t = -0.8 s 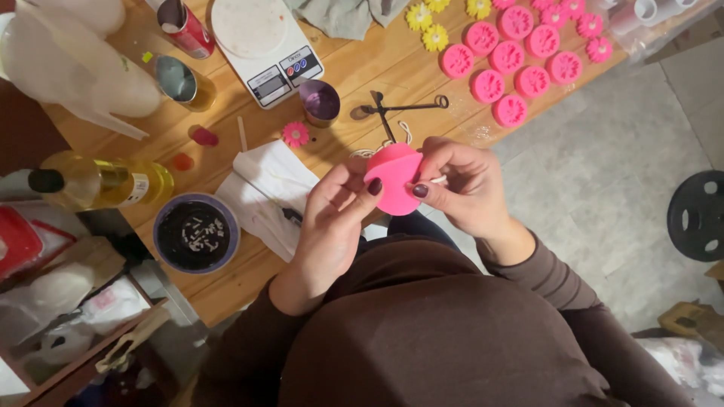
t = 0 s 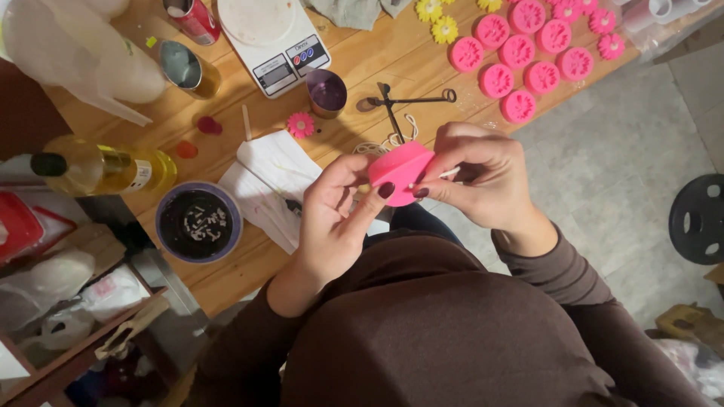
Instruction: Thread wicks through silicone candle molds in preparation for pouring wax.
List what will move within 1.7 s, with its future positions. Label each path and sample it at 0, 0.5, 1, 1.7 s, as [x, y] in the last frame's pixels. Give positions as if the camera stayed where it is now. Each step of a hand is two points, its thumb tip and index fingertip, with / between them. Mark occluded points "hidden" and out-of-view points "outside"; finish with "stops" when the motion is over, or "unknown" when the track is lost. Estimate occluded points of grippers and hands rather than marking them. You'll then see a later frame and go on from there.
pink silicone flower mold: [400, 174] [405, 191] [405, 202] [422, 281]
white wick string: [448, 173] [388, 157] [390, 168] [393, 188]
left hand: [387, 189]/[387, 166] [395, 217]/[390, 177] [397, 216]/[386, 188] [397, 283]/[392, 274]
right hand: [417, 196]/[427, 182] [420, 202]/[428, 174] [418, 220]/[432, 193] [460, 260]/[457, 248]

